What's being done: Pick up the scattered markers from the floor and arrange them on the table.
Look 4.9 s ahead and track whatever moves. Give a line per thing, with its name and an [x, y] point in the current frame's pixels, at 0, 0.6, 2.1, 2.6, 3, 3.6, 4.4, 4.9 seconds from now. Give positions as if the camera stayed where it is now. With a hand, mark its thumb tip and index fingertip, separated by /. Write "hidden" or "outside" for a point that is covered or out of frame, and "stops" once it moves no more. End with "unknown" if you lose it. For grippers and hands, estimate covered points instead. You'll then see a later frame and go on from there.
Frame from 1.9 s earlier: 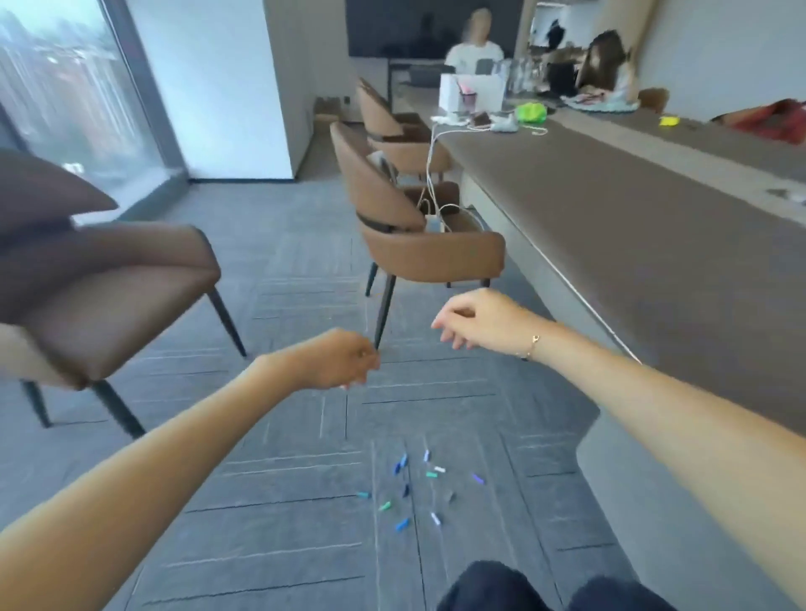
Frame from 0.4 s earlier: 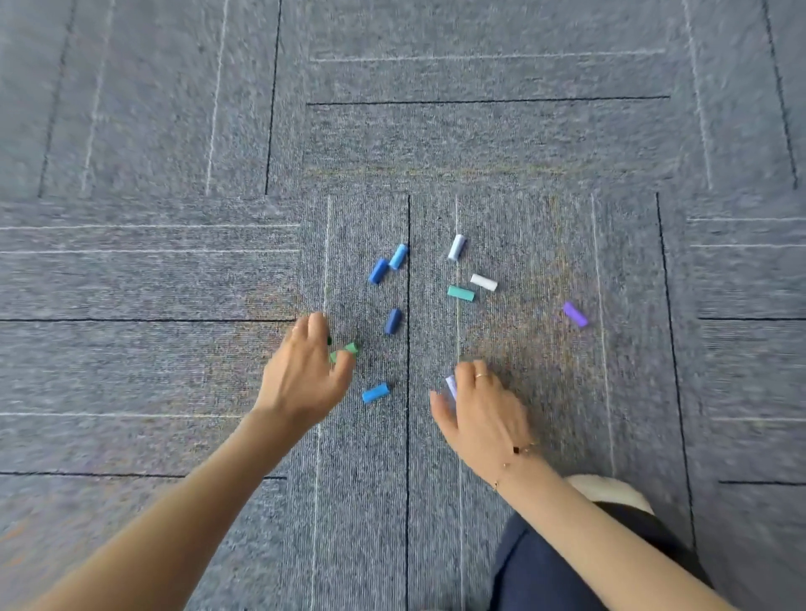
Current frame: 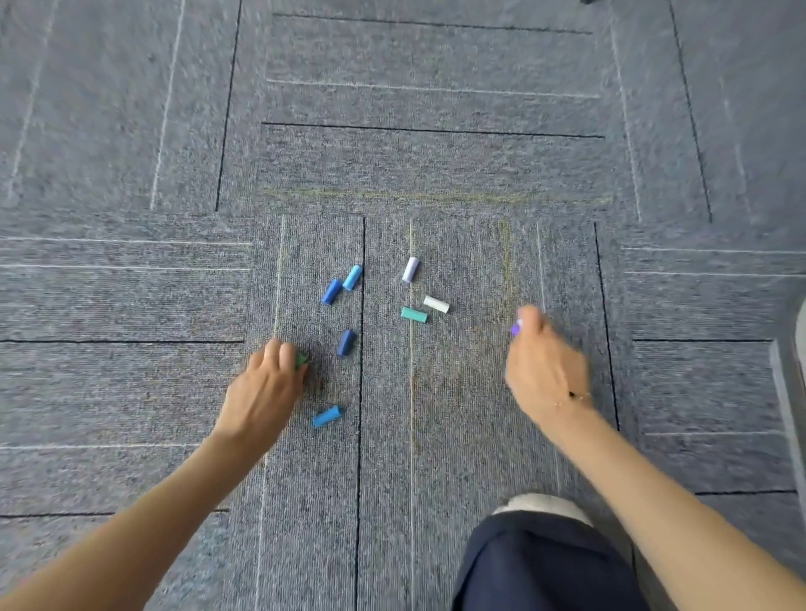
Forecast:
sky blue cap: [353, 277] [353, 277] [353, 277] [366, 280] [377, 283] [325, 240] hidden hidden
pale lavender cap: [411, 268] [411, 268] [406, 242] [395, 275] [412, 287] [436, 280] hidden hidden
left hand: [301, 364]/[290, 365] [358, 409]/[326, 397] [296, 291]/[291, 285] [373, 270]/[351, 264] [373, 283]/[364, 262] [329, 243]/[320, 245] unknown
right hand: [522, 329]/[526, 322] [515, 319]/[504, 305] [406, 250]/[414, 231] [411, 283]/[405, 253] [415, 294]/[414, 273] [415, 279]/[416, 275] unknown

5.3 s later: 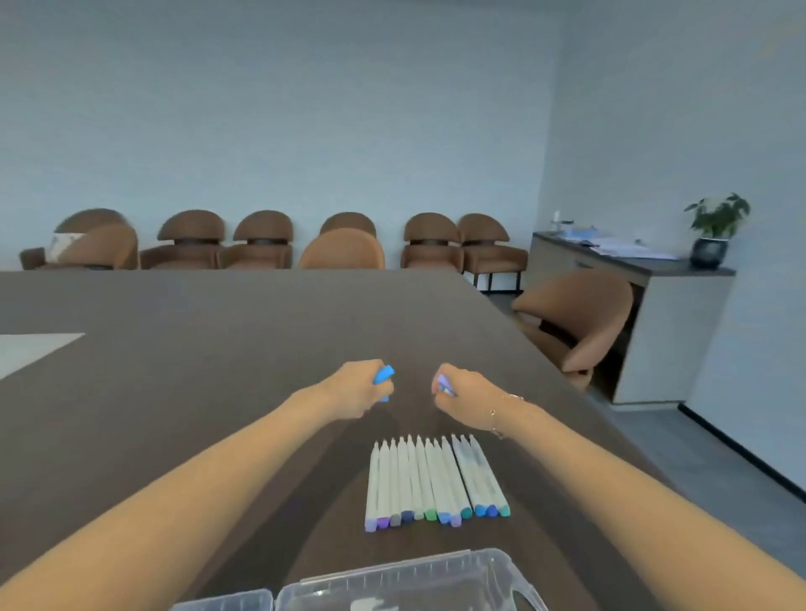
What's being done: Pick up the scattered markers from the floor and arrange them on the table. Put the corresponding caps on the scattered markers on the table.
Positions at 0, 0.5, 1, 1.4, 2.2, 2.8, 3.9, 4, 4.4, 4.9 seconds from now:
sky blue cap: [383, 374] [406, 407] [415, 414] [415, 414] [415, 414] [415, 414] hidden hidden hidden hidden
pale lavender cap: [445, 383] [431, 406] [426, 408] [426, 408] hidden hidden hidden hidden hidden hidden
left hand: [385, 385]/[376, 393] [417, 412]/[411, 403] [405, 399]/[418, 390] [378, 386]/[396, 381] outside outside outside outside outside outside
right hand: [439, 395]/[442, 396] [421, 406]/[421, 393] [432, 390]/[425, 382] [461, 399]/[453, 392] [324, 436]/[294, 444] outside outside outside outside outside

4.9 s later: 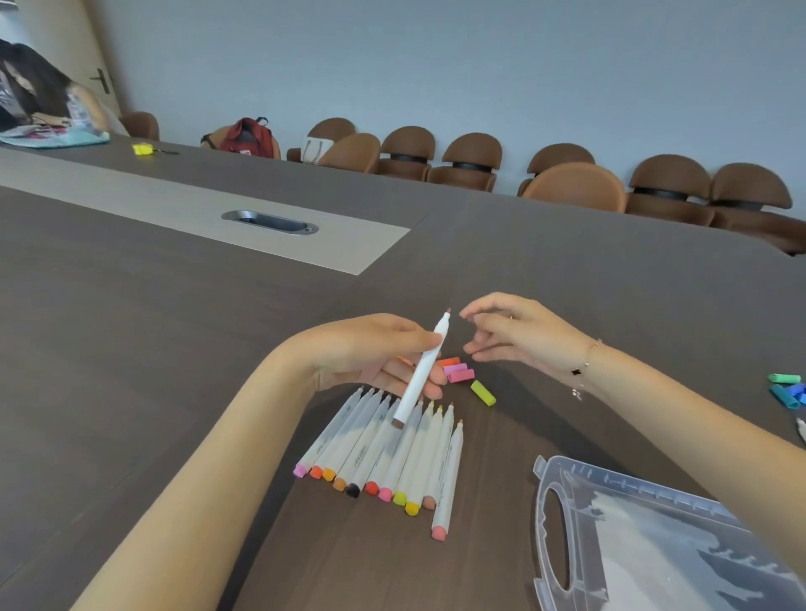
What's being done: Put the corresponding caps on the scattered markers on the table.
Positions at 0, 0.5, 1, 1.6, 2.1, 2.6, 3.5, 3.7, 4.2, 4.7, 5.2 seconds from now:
white marker with dark brown end: [422, 369] [448, 388] [455, 396] [465, 389] [523, 414] [511, 476] stops
white marker with salmon end: [448, 481] [448, 481] [448, 481] [448, 481] [448, 481] [450, 484] [408, 377] [407, 379] [339, 352] [375, 370] [372, 366]
dark brown cap: [464, 338] [488, 324] [492, 329] [480, 326] [493, 377] [505, 420] stops
bright pink cap: [461, 375] [461, 375] hidden hidden hidden hidden [458, 376] [451, 377] [454, 377] [450, 346] [444, 376]
left hand: [444, 340]/[446, 361] [474, 359]/[476, 378] [479, 364]/[483, 388] [482, 352]/[493, 377] [503, 356]/[498, 387] [468, 437]/[446, 432] [421, 361]/[430, 372] [419, 364]/[427, 373] [357, 336]/[361, 345] [394, 357]/[400, 363] [389, 353]/[397, 358]
right hand: [473, 318]/[458, 319] [492, 321]/[480, 326] [487, 307]/[481, 314] [459, 335]/[459, 314] [500, 335]/[488, 337] [487, 393]/[495, 402] [454, 369]/[455, 363] [448, 373]/[451, 364] [452, 376]/[447, 368] [445, 346]/[443, 346] [441, 370]/[432, 371]

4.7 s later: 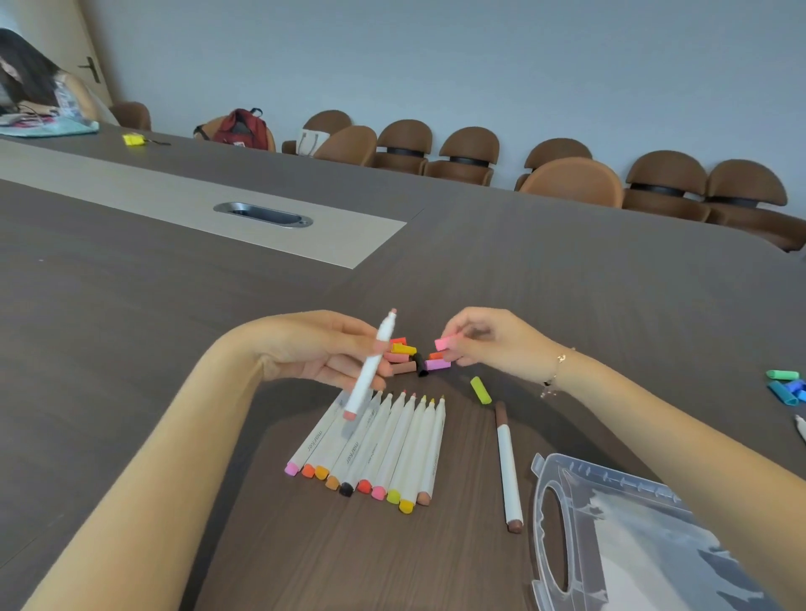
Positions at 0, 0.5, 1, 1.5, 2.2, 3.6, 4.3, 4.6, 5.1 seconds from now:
white marker with salmon end: [370, 365] [366, 362] [366, 360] [353, 355] [348, 348] [444, 370] [483, 450] [484, 455] [484, 457]
white marker with tan end: [432, 452] [432, 452] [432, 452] [432, 452] [432, 452] [432, 452] [432, 452] [439, 454] [382, 355]
bright pink cap: [447, 341] [441, 372] [449, 380] stops
salmon cap: [397, 358] [397, 358] [397, 358] hidden hidden [453, 310] [497, 383] [499, 395] [494, 407]
tan cap: [403, 368] [403, 368] [403, 368] [403, 368] [403, 368] [403, 368] [403, 368] [403, 368] [428, 347]
left hand: [390, 353]/[396, 358] [385, 348]/[393, 354] [384, 345]/[392, 350] [372, 338]/[378, 345] [368, 333]/[373, 339] [455, 352]/[466, 356] [459, 418]/[426, 420] [458, 422]/[438, 417] [402, 331]/[404, 357]
right hand: [442, 341]/[441, 341] [438, 365]/[428, 367] [445, 375]/[444, 370] [384, 360]/[382, 353] [381, 352]/[381, 340] [459, 299]/[439, 295] [471, 387]/[484, 384] [472, 393]/[485, 396] [400, 361]/[395, 351]

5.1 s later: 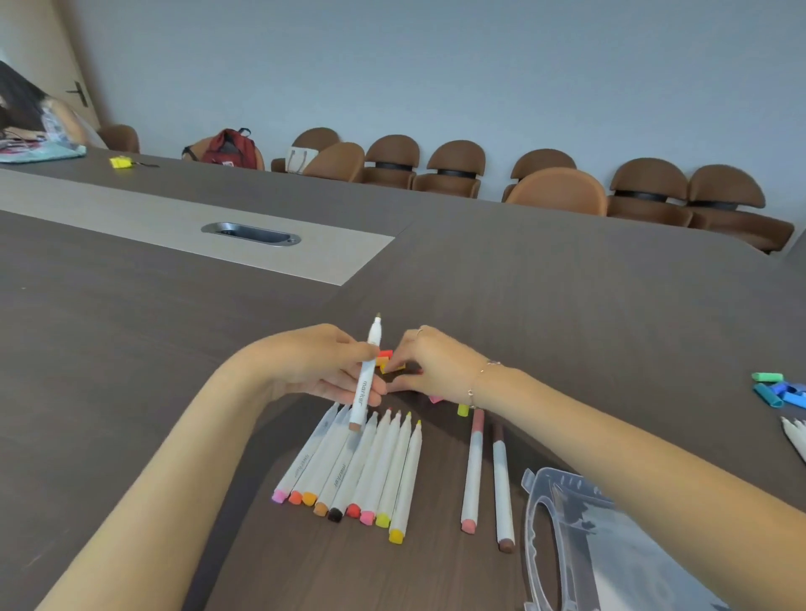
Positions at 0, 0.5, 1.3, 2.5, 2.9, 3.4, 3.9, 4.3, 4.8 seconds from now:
white marker with tan end: [366, 374] [392, 367] [429, 391] [451, 473] stops
white marker with yellow end: [407, 483] [407, 483] [407, 483] [397, 426] [338, 359] [356, 354] [390, 395] [350, 358] [343, 361]
tan cap: [417, 363] [440, 339] [452, 331] [459, 420] stops
orange cap: [361, 376] [361, 376] [361, 376] [361, 376] [361, 376] [393, 360] [428, 343] [400, 388] [396, 387]
left hand: [387, 349]/[390, 375] [407, 343]/[413, 363] [446, 362]/[460, 378] [417, 385]/[405, 413] [352, 328]/[357, 348] [380, 323]/[387, 343] [420, 367]/[418, 386] [376, 327]/[378, 345] [369, 332]/[373, 347]
right hand: [387, 378]/[383, 368] [438, 326]/[427, 318] [429, 344]/[442, 322] [473, 375]/[475, 374] [372, 357]/[367, 358] [376, 343]/[364, 343] [426, 326]/[421, 324] [388, 382]/[386, 372] [417, 351]/[405, 354]

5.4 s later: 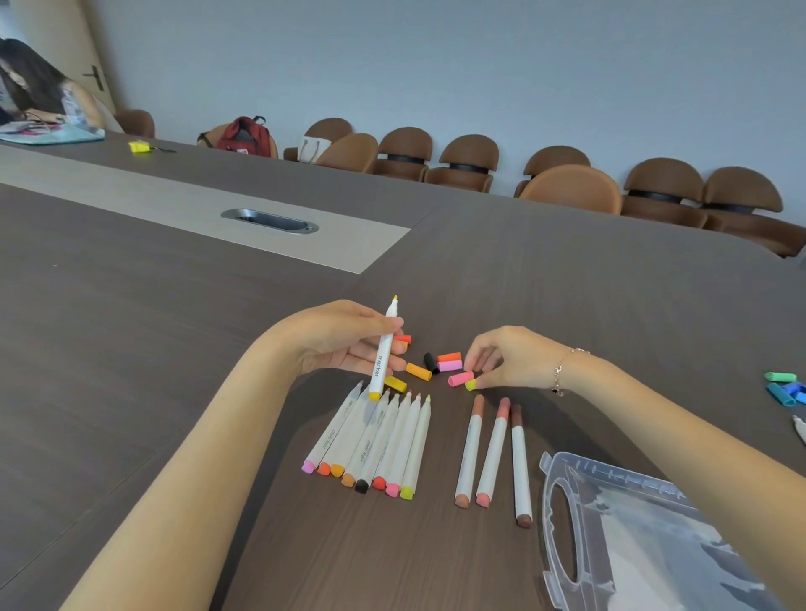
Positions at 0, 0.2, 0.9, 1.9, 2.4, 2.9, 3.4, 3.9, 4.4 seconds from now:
white marker with yellow end: [384, 349] [386, 350] [375, 344] [405, 357] [439, 373] [448, 372] [458, 382] [452, 448] [456, 451]
white marker with lime end: [417, 447] [417, 447] [417, 447] [417, 447] [417, 447] [417, 447] [417, 447] [417, 447] [430, 434]
yellow cap: [395, 383] [395, 383] [395, 383] [438, 319] [471, 313] [464, 322] [480, 321] [471, 366] [463, 403]
left hand: [405, 326]/[407, 341] [405, 328]/[407, 344] [393, 321]/[396, 336] [429, 334]/[429, 346] [465, 350]/[466, 362] [470, 341]/[474, 356] [480, 342]/[480, 368] [438, 428]/[415, 421] [442, 416]/[422, 424]
right hand: [469, 380]/[463, 369] [467, 383]/[455, 364] [457, 377]/[448, 357] [440, 317]/[431, 320] [469, 303]/[456, 311] [457, 307]/[453, 301] [465, 324]/[470, 320] [456, 378]/[465, 379] [461, 373]/[457, 370]

